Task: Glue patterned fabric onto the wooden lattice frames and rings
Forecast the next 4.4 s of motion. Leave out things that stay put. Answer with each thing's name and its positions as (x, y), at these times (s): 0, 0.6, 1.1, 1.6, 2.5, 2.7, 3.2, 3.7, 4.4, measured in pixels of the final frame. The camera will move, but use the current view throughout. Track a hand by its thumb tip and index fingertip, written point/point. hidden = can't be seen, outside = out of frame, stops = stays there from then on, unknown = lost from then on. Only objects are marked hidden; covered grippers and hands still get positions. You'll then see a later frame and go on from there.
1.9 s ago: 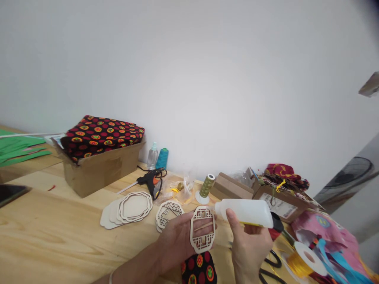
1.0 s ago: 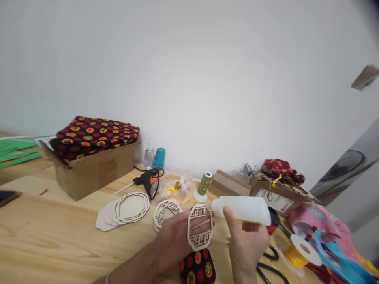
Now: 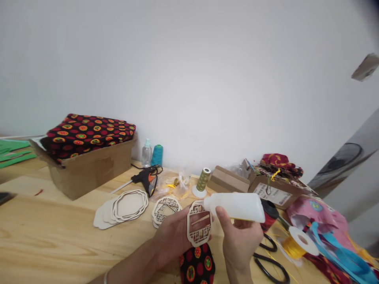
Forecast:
white plastic glue bottle: (235, 207) (234, 208) (236, 209) (234, 212) (245, 209) (243, 210) (240, 211) (248, 209) (243, 211)
left hand: (189, 207)/(207, 206) (189, 206)/(208, 207) (189, 205)/(209, 208) (188, 203)/(208, 209) (186, 200)/(205, 206) (186, 200)/(204, 206) (189, 203)/(208, 210) (185, 199)/(204, 205) (187, 201)/(205, 205)
right hand: (220, 204)/(232, 200) (218, 207)/(230, 204) (218, 208)/(231, 205) (215, 211)/(229, 206) (226, 206)/(242, 202) (224, 205)/(240, 203) (222, 208)/(238, 203) (230, 204)/(245, 203) (224, 206)/(242, 202)

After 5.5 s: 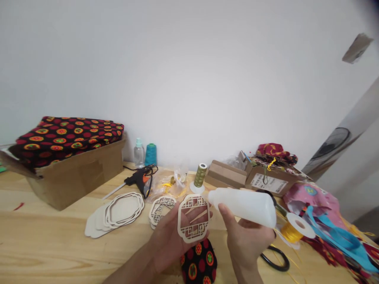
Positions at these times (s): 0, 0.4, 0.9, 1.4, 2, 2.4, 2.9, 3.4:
white plastic glue bottle: (243, 205) (245, 205) (243, 206) (240, 201) (238, 204) (234, 207) (233, 209) (232, 213)
right hand: (223, 201)/(241, 196) (223, 202)/(241, 196) (223, 202)/(242, 197) (224, 199)/(237, 191) (220, 202)/(229, 196) (214, 205)/(228, 200) (212, 207)/(227, 205) (214, 205)/(229, 202)

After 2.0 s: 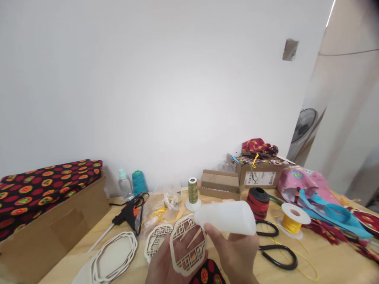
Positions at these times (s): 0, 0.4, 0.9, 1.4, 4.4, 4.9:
white plastic glue bottle: (226, 218) (224, 221) (223, 224) (223, 228) hidden hidden
left hand: (172, 231)/(188, 222) (173, 231)/(190, 222) (175, 227)/(193, 227) (176, 227)/(195, 227) (179, 224)/(197, 223) (180, 223)/(196, 225)
right hand: (208, 221)/(217, 211) (203, 226)/(219, 215) (201, 229)/(219, 220) (203, 227)/(221, 215) unknown

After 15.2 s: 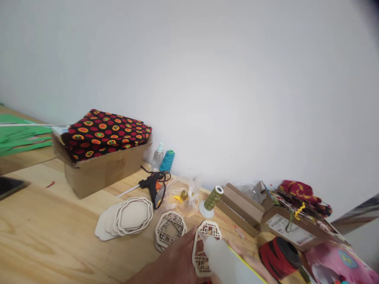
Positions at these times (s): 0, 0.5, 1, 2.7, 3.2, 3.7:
wooden lattice frame: (207, 248) (205, 244) (205, 246) (200, 234) (195, 228) (194, 233)
white plastic glue bottle: (232, 267) (230, 268) (227, 269) (223, 277) (243, 274) (264, 272)
left hand: (196, 225)/(216, 238) (194, 220)/(214, 238) (194, 221)/(215, 237) (189, 214)/(202, 223) (184, 208)/(199, 212) (187, 210)/(202, 214)

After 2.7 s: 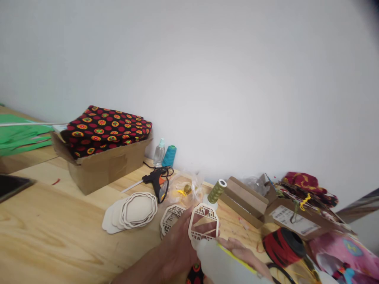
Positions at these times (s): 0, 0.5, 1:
wooden lattice frame: (204, 226) (199, 221) (199, 225)
white plastic glue bottle: (228, 266) (248, 264) (269, 261)
left hand: (193, 207)/(206, 215) (188, 201)/(203, 205) (191, 203)/(205, 207)

